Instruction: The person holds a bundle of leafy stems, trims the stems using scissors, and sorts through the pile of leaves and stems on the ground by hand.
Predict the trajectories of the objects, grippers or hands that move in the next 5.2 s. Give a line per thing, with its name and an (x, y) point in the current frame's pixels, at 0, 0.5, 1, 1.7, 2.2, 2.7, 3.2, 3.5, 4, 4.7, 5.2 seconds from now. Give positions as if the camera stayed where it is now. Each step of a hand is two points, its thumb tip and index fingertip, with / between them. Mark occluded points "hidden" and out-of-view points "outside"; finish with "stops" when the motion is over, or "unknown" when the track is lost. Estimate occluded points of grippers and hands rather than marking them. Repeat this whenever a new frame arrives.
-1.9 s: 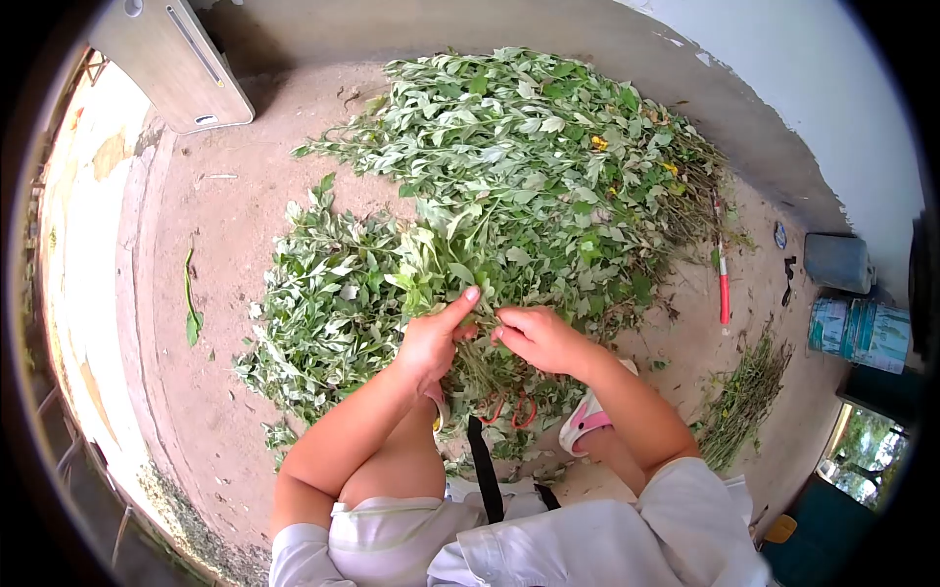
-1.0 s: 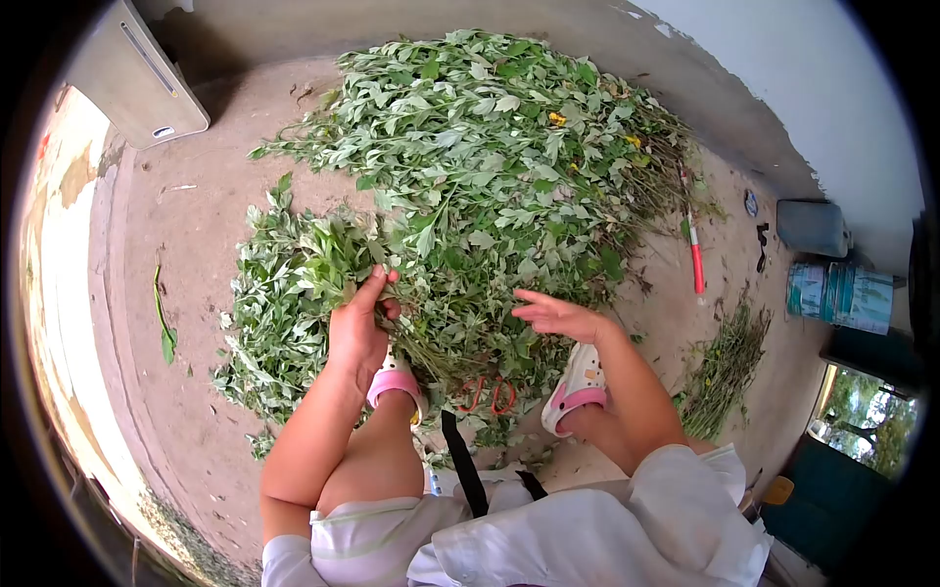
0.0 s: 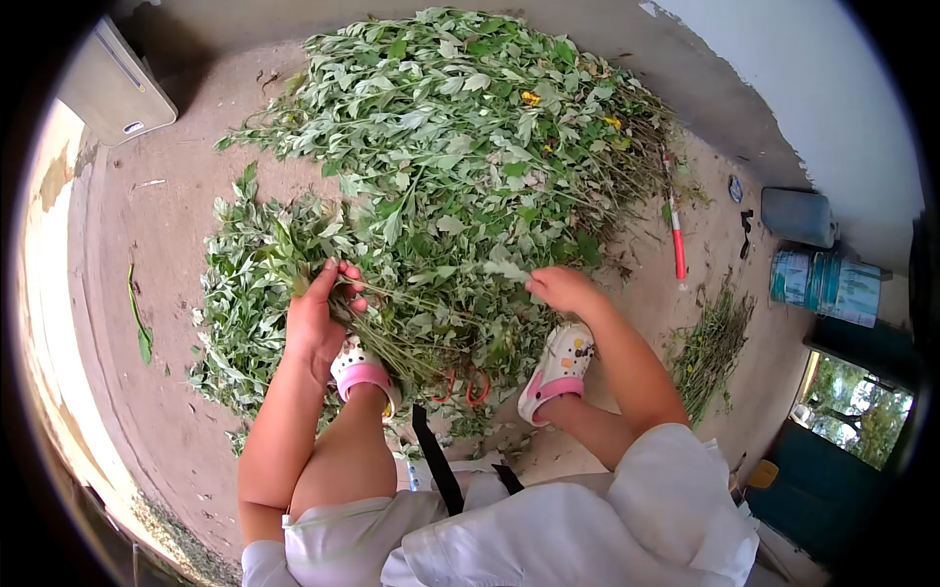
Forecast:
bundle of leafy stems: (323, 286) (320, 291) (328, 279) (357, 290) (264, 309) (203, 331) (125, 369) (121, 374) (184, 342) (205, 325) (259, 319)
heap of loose leaves: (264, 301) (264, 301) (264, 301) (264, 301) (264, 301) (295, 290) (271, 283) (224, 286) (232, 272) (233, 256) (233, 256)
left hand: (331, 261)/(342, 266) (323, 264)/(333, 267) (337, 270)/(347, 281) (387, 289)/(394, 298) (270, 280)/(281, 297) (188, 309)/(202, 324) (108, 350)/(125, 379) (104, 358)/(121, 384) (172, 326)/(186, 342) (194, 308)/(207, 324) (256, 297)/(269, 314)
right hand: (531, 285)/(539, 286) (481, 340)/(462, 324) (546, 282)/(561, 280) (403, 330)/(402, 318) (530, 278)/(543, 270) (396, 343)/(383, 319) (301, 292)/(300, 265) (238, 338)/(224, 284) (289, 296)/(274, 272) (335, 205)/(329, 185) (525, 150)/(533, 102)

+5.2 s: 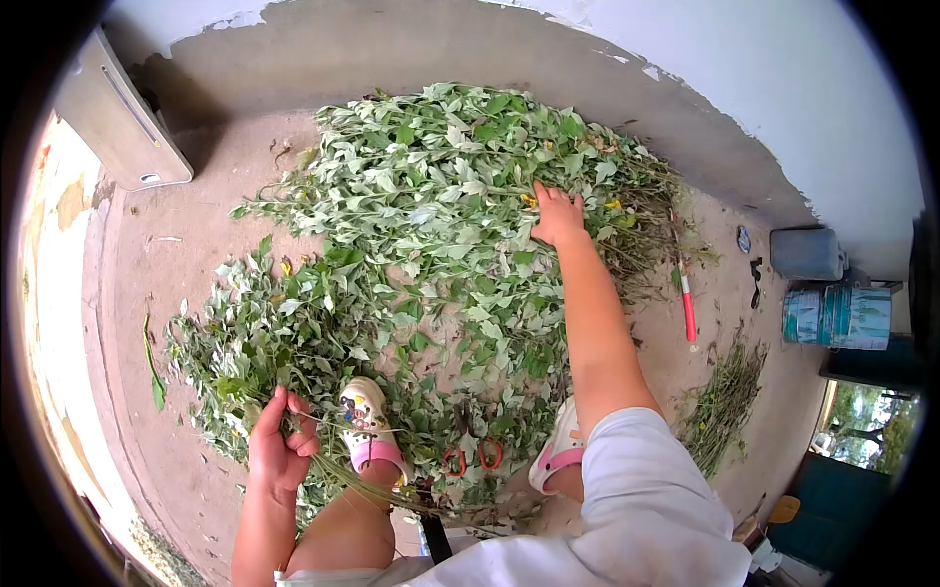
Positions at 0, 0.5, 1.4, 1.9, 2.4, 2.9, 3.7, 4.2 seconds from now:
bundle of leafy stems: (279, 411) (303, 411) (313, 409) (309, 408) (285, 415) (313, 388) (336, 395) (286, 415)
large pile of leafy stems: (470, 183) (472, 245) (466, 263) (463, 286) (439, 274) (451, 305) (461, 308) (461, 308)
left hand: (275, 390)/(289, 408) (298, 388)/(310, 407) (312, 388)/(323, 409) (314, 387)/(326, 407) (284, 400)/(297, 416) (317, 372)/(329, 391) (347, 379)/(358, 399) (286, 393)/(303, 401)
right hand: (534, 233)/(541, 182) (542, 324)/(535, 293) (565, 298)/(556, 266) (537, 370)/(539, 351) (531, 248)/(526, 201) (604, 298)/(608, 257) (524, 338)/(528, 329) (615, 365)/(618, 351)

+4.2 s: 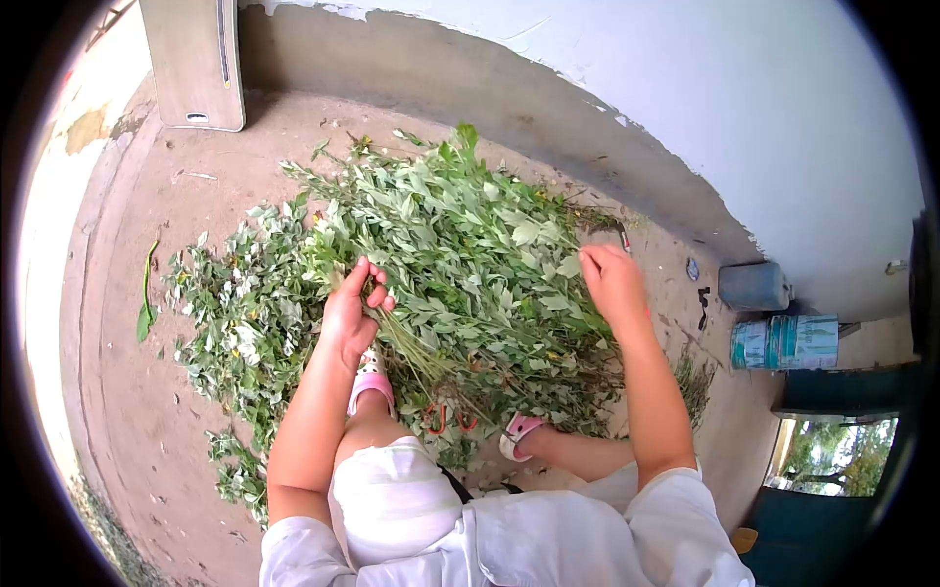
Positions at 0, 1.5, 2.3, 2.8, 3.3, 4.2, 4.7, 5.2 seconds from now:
bundle of leafy stems: (352, 279) (338, 257) (358, 261) (289, 281) (311, 280) (347, 266) (323, 268) (298, 282)
left hand: (362, 258)/(372, 269) (368, 254)/(383, 251) (369, 258)/(387, 269) (298, 251)/(312, 282) (313, 246)/(333, 268) (354, 248)/(370, 227) (352, 258)/(362, 253) (294, 266)/(318, 299)
right hand: (590, 252)/(591, 246) (463, 295)/(465, 250) (396, 312)/(400, 290) (516, 341)/(519, 336) (535, 296)/(535, 285) (489, 311)/(492, 304) (440, 318)/(439, 266) (468, 325)/(472, 318)

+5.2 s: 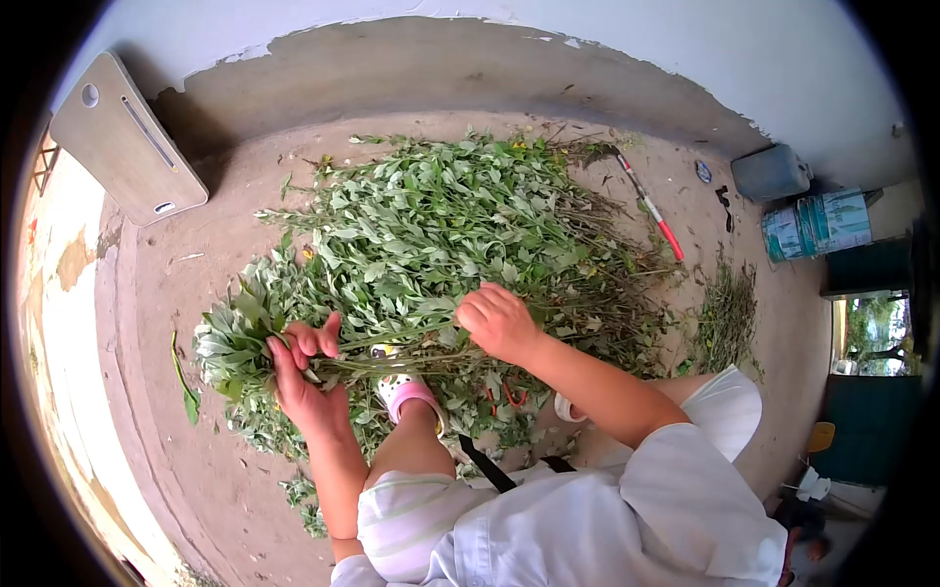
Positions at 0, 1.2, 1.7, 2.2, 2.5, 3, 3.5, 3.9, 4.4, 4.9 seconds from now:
bundle of leafy stems: (272, 352) (232, 524) (308, 468) (181, 501) (220, 467) (228, 436) (230, 426) (251, 431) (281, 422) (301, 414)
green leafy sprig: hidden (504, 327) (563, 256) (718, 193) hidden hidden hidden hidden hidden hidden
stem with yellow leaves: hidden hidden hidden hidden hidden hidden hidden hidden (469, 352) (510, 276)
left hand: (263, 339)/(297, 360) (205, 493)/(236, 521) (294, 436)/(321, 450) (153, 468)/(171, 483) (191, 432)/(214, 446) (200, 401)/(222, 414) (209, 390)/(230, 405) (233, 395)/(254, 411) (266, 385)/(285, 403) (293, 378)/(314, 398)
right hand: (469, 318)/(470, 311) (544, 321)/(540, 315) (595, 287)/(591, 278) (734, 225)/(740, 209) (545, 363)/(540, 332) (406, 465)/(397, 471) (408, 465)/(396, 474) (510, 530)/(510, 536) (527, 349)/(523, 345) (547, 283)/(549, 270)

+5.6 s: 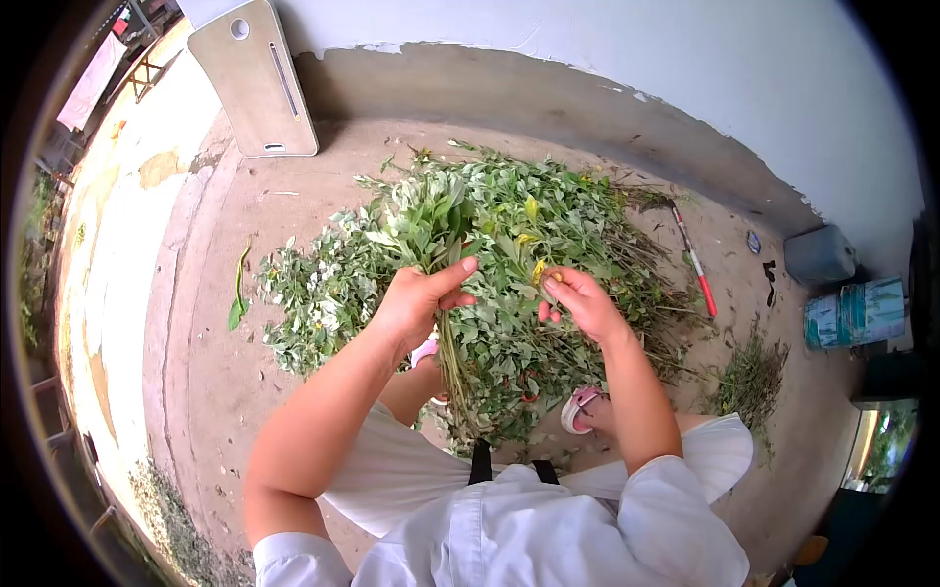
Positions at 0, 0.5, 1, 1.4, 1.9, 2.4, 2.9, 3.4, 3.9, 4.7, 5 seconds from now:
bundle of leafy stems: (433, 257) (440, 257) (447, 261) (431, 264) (405, 247) (371, 246) (423, 254) (414, 246) (362, 240) (393, 243) (384, 238)
stem with yellow leaves: (538, 264) (611, 263) (490, 279) (472, 289) (464, 286) (419, 279) hidden hidden hidden hidden hidden
left hand: (470, 259)/(468, 271) (460, 244)/(471, 258) (483, 263)/(485, 263) (457, 269)/(458, 282) (425, 245)/(432, 264) (387, 237)/(393, 250) (461, 268)/(458, 276) (444, 258)/(447, 267) (372, 221)/(378, 253) (410, 232)/(414, 252) (399, 217)/(411, 218)
right hand: (549, 281)/(535, 286) (609, 278)/(598, 284) (501, 310)/(501, 283) (496, 321)/(503, 313) (550, 289)/(543, 302) (566, 270)/(549, 281) (507, 276)/(500, 301) (450, 308)/(458, 286) (490, 404)/(463, 362) (588, 262)/(580, 261) (568, 292)/(563, 290)

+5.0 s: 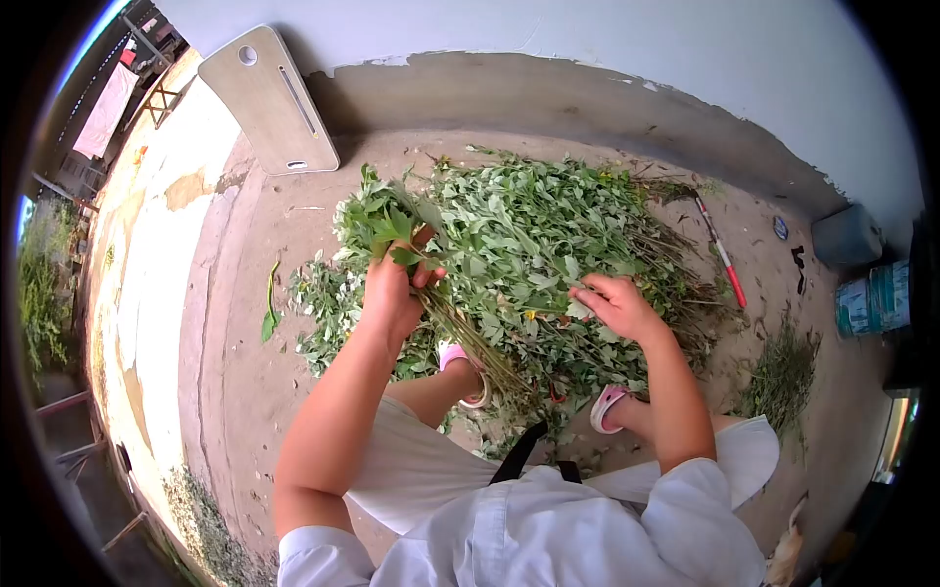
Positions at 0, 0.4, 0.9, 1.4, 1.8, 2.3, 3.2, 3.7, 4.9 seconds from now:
bundle of leafy stems: (394, 249) (410, 246) (411, 245) (402, 249) (431, 251) (401, 256) (351, 256) stops
left hand: (406, 229)/(419, 228) (437, 238)/(452, 237) (435, 239)/(444, 245) (427, 239)/(439, 243) (461, 256)/(470, 267) (419, 257)/(423, 268) (347, 241)/(352, 264) (342, 244)/(348, 265) (345, 238)/(356, 264)
right hand: (581, 292)/(577, 290) (587, 256)/(587, 249) (495, 335)/(494, 309) (601, 252)/(564, 261) (472, 293)/(472, 264) (511, 336)/(516, 325) (588, 288)/(555, 289) (550, 377)/(528, 333) (478, 352)/(476, 343)

